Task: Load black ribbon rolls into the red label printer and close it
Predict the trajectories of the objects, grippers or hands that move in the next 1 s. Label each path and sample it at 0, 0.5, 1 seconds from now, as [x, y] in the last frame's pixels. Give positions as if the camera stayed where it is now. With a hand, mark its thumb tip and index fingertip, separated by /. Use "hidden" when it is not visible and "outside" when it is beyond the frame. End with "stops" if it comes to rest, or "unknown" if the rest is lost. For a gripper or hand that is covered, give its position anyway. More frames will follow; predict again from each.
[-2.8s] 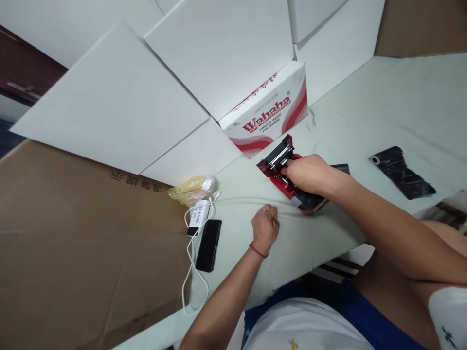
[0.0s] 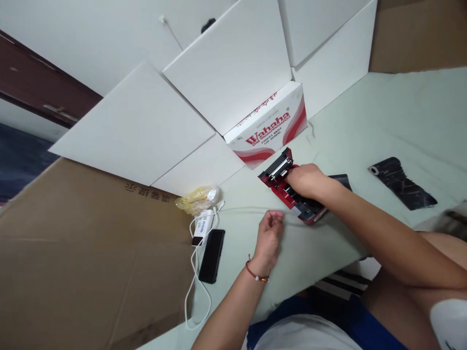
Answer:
glossy black ribbon roll: hidden [310, 196] [378, 193]
left hand: [281, 224]/[279, 217] [266, 233]/[271, 234] [264, 231]/[270, 233]

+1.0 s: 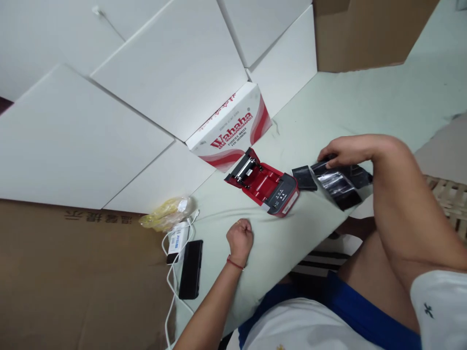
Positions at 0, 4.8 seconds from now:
glossy black ribbon roll: [334, 179] [322, 196]

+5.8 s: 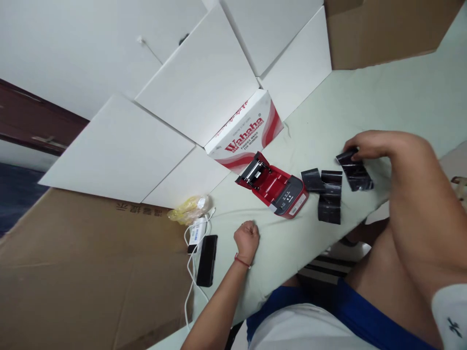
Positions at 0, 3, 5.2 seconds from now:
glossy black ribbon roll: [331, 193] hidden [340, 179]
left hand: [252, 228]/[252, 236] [254, 219]/[272, 200] [259, 221]/[257, 236]

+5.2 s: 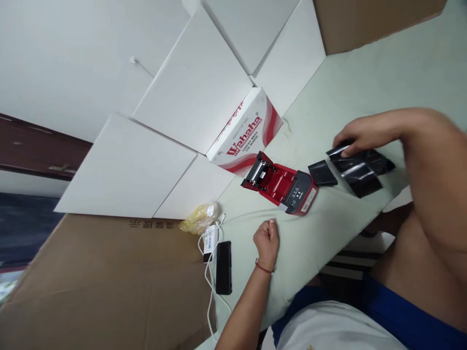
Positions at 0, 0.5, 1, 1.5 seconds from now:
glossy black ribbon roll: [352, 167] [327, 166] stops
wrinkled black ribbon roll: [378, 161] [364, 152] [367, 177] [285, 189]
left hand: [271, 222]/[270, 237] [266, 230]/[272, 229] stops
right hand: [341, 155]/[334, 156] [361, 138]/[351, 134] [368, 170]/[347, 169] [281, 179]/[280, 183]

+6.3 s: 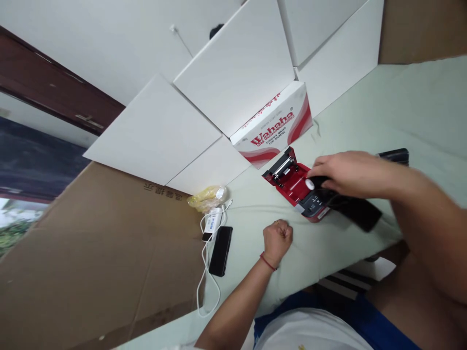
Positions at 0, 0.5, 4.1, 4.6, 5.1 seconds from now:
glossy black ribbon roll: [336, 194] [298, 186] [304, 190] [340, 187] [389, 182]
left hand: [285, 229]/[282, 238] [286, 230]/[284, 238] [297, 210]/[283, 197] [270, 235]/[271, 237] [275, 223]/[271, 236]
right hand: [330, 185]/[314, 186] [297, 182]/[292, 186] [306, 184]/[305, 187] unknown

